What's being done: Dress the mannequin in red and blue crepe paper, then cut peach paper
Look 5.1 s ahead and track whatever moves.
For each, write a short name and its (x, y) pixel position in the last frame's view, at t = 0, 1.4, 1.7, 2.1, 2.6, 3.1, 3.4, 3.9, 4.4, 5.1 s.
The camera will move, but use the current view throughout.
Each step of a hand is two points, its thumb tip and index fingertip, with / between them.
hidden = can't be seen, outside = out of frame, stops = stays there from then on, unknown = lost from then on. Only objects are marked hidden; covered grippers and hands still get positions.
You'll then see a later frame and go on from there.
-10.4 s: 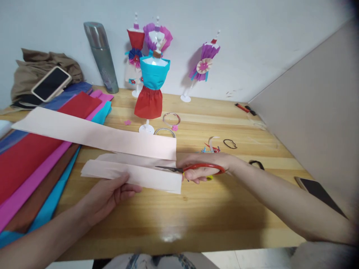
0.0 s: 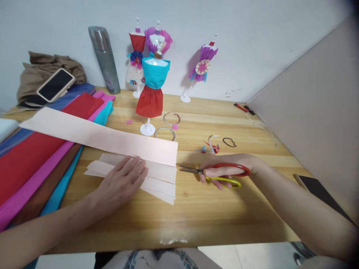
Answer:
red and yellow scissors: (212, 173) (201, 172) (202, 172) (203, 166) (205, 172) (203, 172) (201, 173) (205, 175) (202, 173) (199, 171)
short peach crepe paper strip: (132, 176) (133, 176) (134, 171) (136, 166) (137, 173) (137, 175) (135, 177) stops
right hand: (204, 174)/(204, 185) (193, 163)/(194, 186) (193, 163)/(195, 185) (194, 159)/(195, 177) (199, 172)/(198, 183) unknown

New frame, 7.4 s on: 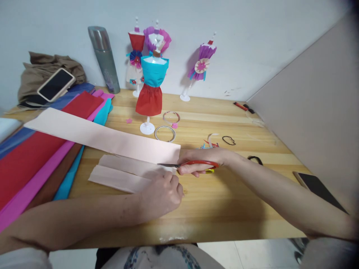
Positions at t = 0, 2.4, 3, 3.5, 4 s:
red and yellow scissors: (188, 166) hidden (162, 165) (157, 165) (154, 165)

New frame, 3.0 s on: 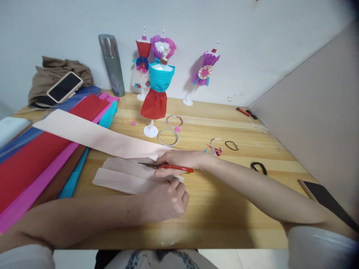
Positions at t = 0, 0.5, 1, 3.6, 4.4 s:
red and yellow scissors: (165, 167) (161, 168) (157, 168) (155, 170) (145, 177)
short peach crepe paper strip: (139, 179) (139, 179) (139, 180) (151, 194) (151, 194)
left hand: (179, 192)/(176, 194) (178, 193)/(176, 195) (178, 194)/(176, 196) (138, 191)/(125, 201) unknown
right hand: (156, 178)/(168, 174) (151, 178)/(164, 175) (147, 177)/(162, 173) (136, 178)/(143, 180) (129, 193)/(139, 175)

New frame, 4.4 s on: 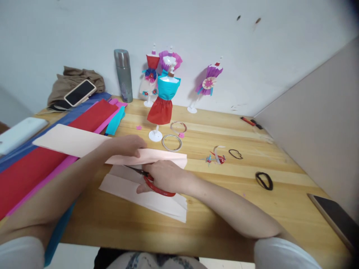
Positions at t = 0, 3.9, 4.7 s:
red and yellow scissors: (149, 179) (176, 167) (182, 170)
short peach crepe paper strip: (142, 194) hidden (174, 138)
right hand: (134, 193)/(143, 177) (178, 165)/(173, 160) (178, 152)/(176, 147)

